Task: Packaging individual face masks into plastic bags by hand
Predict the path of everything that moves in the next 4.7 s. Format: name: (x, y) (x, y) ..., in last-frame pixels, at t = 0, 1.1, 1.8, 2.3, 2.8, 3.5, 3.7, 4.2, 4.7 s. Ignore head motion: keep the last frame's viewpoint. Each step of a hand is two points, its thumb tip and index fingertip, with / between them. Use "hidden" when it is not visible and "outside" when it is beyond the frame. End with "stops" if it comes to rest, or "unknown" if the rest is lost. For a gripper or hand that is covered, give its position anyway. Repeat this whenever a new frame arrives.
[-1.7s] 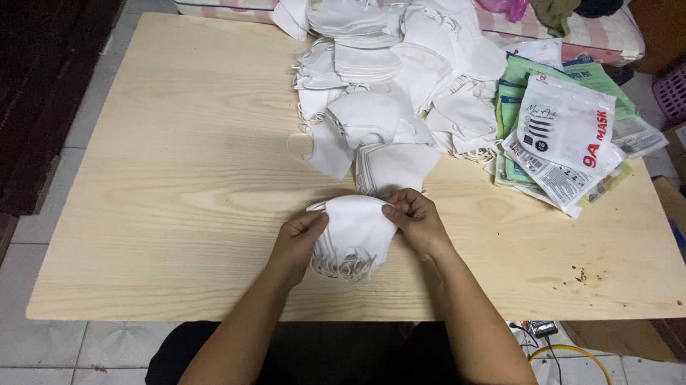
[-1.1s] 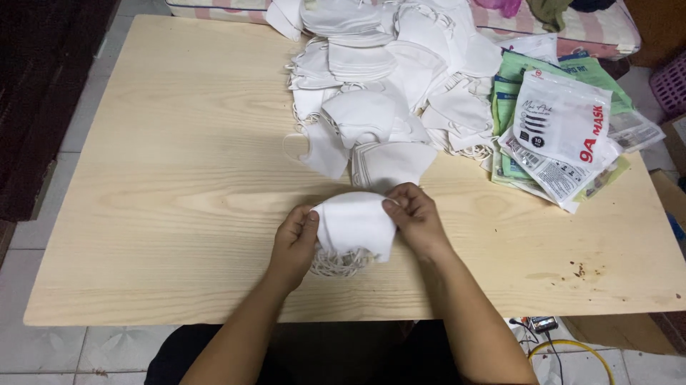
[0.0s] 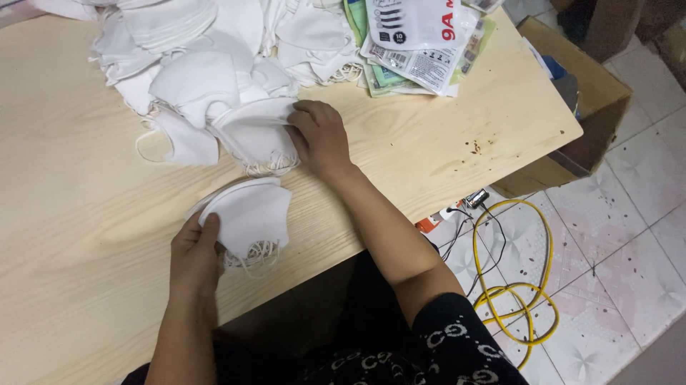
white face mask: (260, 130) (257, 200) (257, 195) hidden hidden hidden hidden hidden hidden
white face mask: hidden hidden hidden hidden hidden (256, 132) (256, 132) (274, 137) (247, 202)
left hand: (211, 218)/(221, 210) (205, 209)/(220, 199) (203, 206)/(215, 195) (213, 205)/(220, 191) (216, 220)/(205, 189) (217, 208)/(226, 204) (209, 207)/(214, 200) (204, 211)/(210, 202) (187, 210)/(203, 198)
right hand: (287, 128)/(289, 119) (275, 166)/(277, 156) (276, 166)/(278, 155) (271, 139)/(272, 116) (286, 119)/(292, 113) (272, 158)/(277, 142) (276, 132)/(284, 94) (305, 119)/(312, 112) (274, 172)/(280, 167)

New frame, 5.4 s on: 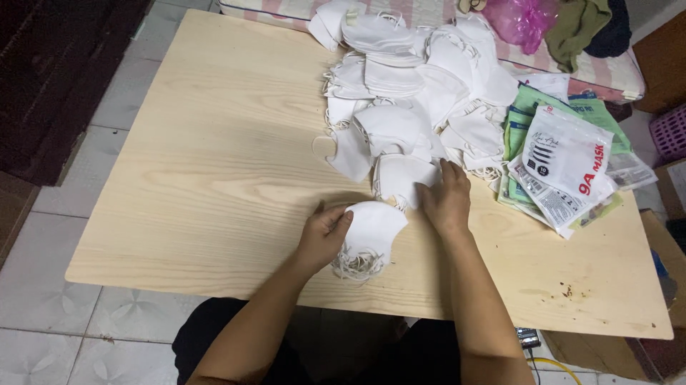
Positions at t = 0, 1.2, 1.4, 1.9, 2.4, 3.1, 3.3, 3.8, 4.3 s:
white face mask: (405, 178) (373, 224) hidden hidden hidden hidden hidden hidden hidden
white face mask: hidden (406, 175) (406, 175) (403, 178) (397, 212) hidden hidden hidden hidden
white face mask: hidden hidden hidden hidden hidden (403, 174) (402, 175) (413, 210) (374, 225)
right hand: (421, 185)/(443, 161) (400, 214)/(405, 212) (409, 200)/(414, 197) (432, 180)/(434, 172) (429, 207)/(429, 202) (419, 185)/(437, 163) (416, 182)/(431, 165) (440, 197)/(443, 195) (399, 214)/(402, 213)

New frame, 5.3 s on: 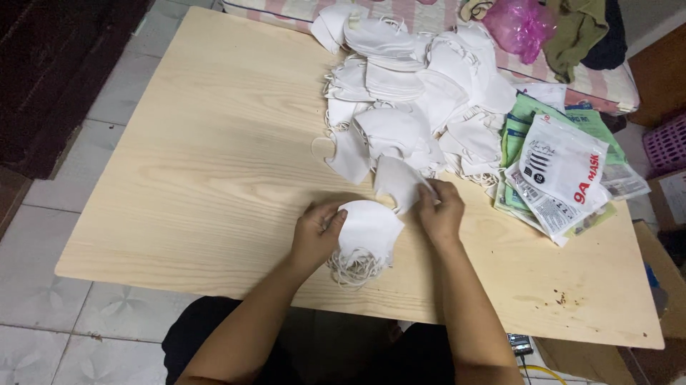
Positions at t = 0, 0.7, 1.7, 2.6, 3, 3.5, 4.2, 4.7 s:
stack of white face masks: (366, 235) (373, 235) (401, 184) (411, 177) stops
small stack of white face masks: hidden hidden (338, 201) (352, 224) (361, 230) (366, 235) (350, 231) (361, 231)
white face mask: (400, 182) (377, 228) hidden hidden hidden hidden hidden hidden
white face mask: hidden hidden hidden (406, 216) (367, 230) hidden hidden hidden
white face mask: hidden hidden hidden hidden (410, 185) (410, 185) (388, 223) (366, 229)
left hand: (344, 212)/(348, 201) (340, 208)/(348, 202) (309, 181)/(315, 178) (339, 206)/(346, 200) (345, 209)/(355, 204) (347, 213)/(354, 209) (338, 206)/(348, 202) (344, 209)/(354, 205)
right hand: (421, 187)/(426, 181) (397, 218)/(399, 218) (403, 194)/(428, 159) (425, 200)/(423, 194) (377, 216)/(374, 211) (415, 192)/(441, 167) (405, 213)/(412, 204) (385, 214)/(390, 208)

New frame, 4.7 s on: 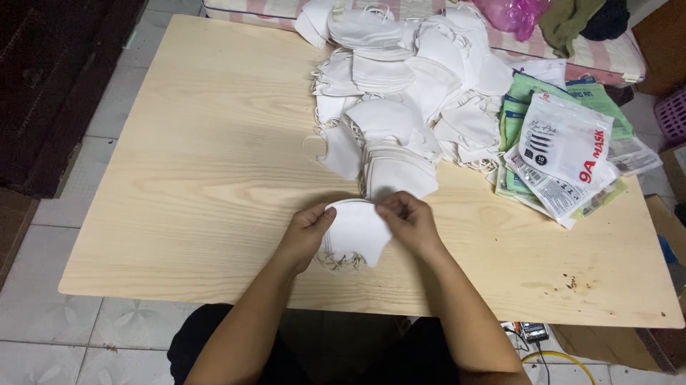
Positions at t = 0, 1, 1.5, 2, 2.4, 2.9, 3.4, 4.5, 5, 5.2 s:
small stack of white face masks: (355, 230) (351, 232) (349, 230) (344, 230) (352, 229) (340, 231) (353, 230) (354, 226) (358, 235) (353, 236)
white face mask: (402, 179) (393, 187) (405, 197) (385, 222) (359, 224) (382, 217) (357, 228) hidden hidden hidden
left hand: (335, 209)/(345, 203) (334, 210)/(343, 205) (327, 206)/(335, 202) (327, 204)/(337, 201) (327, 200)/(337, 200) (327, 204)/(333, 200) (339, 211)/(343, 199) (333, 209)/(336, 210) (340, 214)/(344, 212) (333, 217)/(337, 217)
right hand: (378, 210)/(384, 204) (410, 189)/(420, 182) (432, 188)/(441, 181) (404, 204)/(409, 193) (378, 210)/(384, 205) (401, 202)/(408, 196) (378, 208)/(381, 200) (374, 224)/(373, 210) (410, 199)/(423, 177) (411, 198)/(421, 181)

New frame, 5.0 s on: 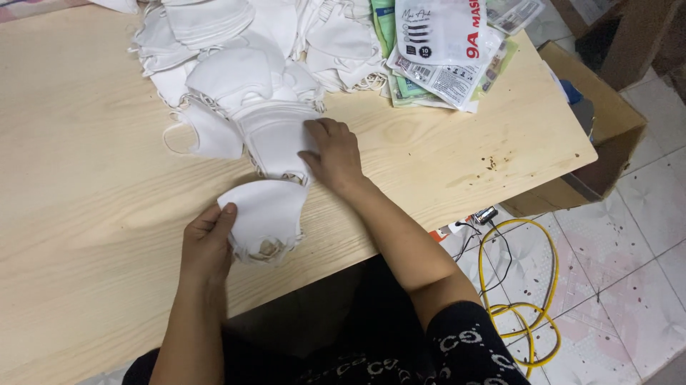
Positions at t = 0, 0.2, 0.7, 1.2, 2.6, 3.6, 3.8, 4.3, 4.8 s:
white face mask: (279, 147) (279, 148) (282, 147) (259, 202) hidden hidden hidden hidden hidden
white face mask: hidden hidden hidden hidden (284, 153) (260, 207) hidden hidden hidden
white face mask: hidden hidden hidden hidden hidden (280, 146) (282, 148) (290, 148) (260, 202)
left hand: (232, 204)/(238, 200) (231, 209)/(237, 206) (221, 199)/(223, 191) (210, 202)/(222, 199) (220, 205)/(231, 193) stops
right hand: (305, 154)/(308, 125) (307, 152)/(308, 129) (313, 133)/(310, 128) (281, 175)/(284, 165) (310, 140)/(314, 132) (301, 149)/(307, 123) (305, 148)/(311, 133) (323, 125)/(320, 121) (281, 174)/(281, 169)

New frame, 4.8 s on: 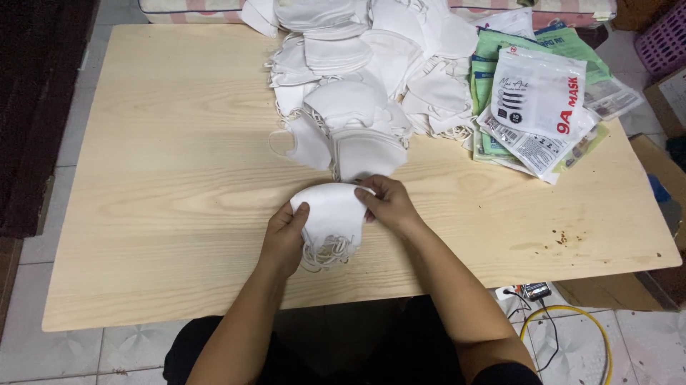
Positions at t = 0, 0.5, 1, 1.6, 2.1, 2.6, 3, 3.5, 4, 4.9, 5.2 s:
small stack of white face masks: (332, 217) (334, 219) (332, 220) (332, 220) (334, 222) (328, 227) (334, 216) (335, 222) (338, 232) (331, 222) (332, 221)
white face mask: (370, 156) (361, 165) (377, 153) (334, 213) hidden hidden hidden hidden hidden hidden hidden
white face mask: hidden hidden hidden (366, 159) (360, 166) (352, 194) (336, 208) hidden hidden hidden hidden
white face mask: hidden hidden hidden hidden hidden hidden (365, 156) (365, 156) (364, 162) (333, 212) (283, 180)
left hand: (304, 203)/(313, 196) (308, 203)/(317, 199) (306, 205)/(315, 200) (306, 206)/(314, 199) (310, 209)/(317, 203) (308, 203)/(316, 201) (294, 194)/(310, 194) (315, 212)/(308, 189) (316, 222)/(328, 211) (312, 205)/(318, 204) (261, 192)/(263, 193)
right hand: (359, 192)/(358, 188) (386, 170)/(391, 161) (417, 155)/(421, 152) (359, 196)/(361, 192) (383, 171)/(392, 161) (376, 175)/(377, 168) (359, 193)/(359, 188) (386, 168)/(406, 138) (397, 161)/(400, 159) (361, 191)/(364, 188) (339, 222)/(349, 184)

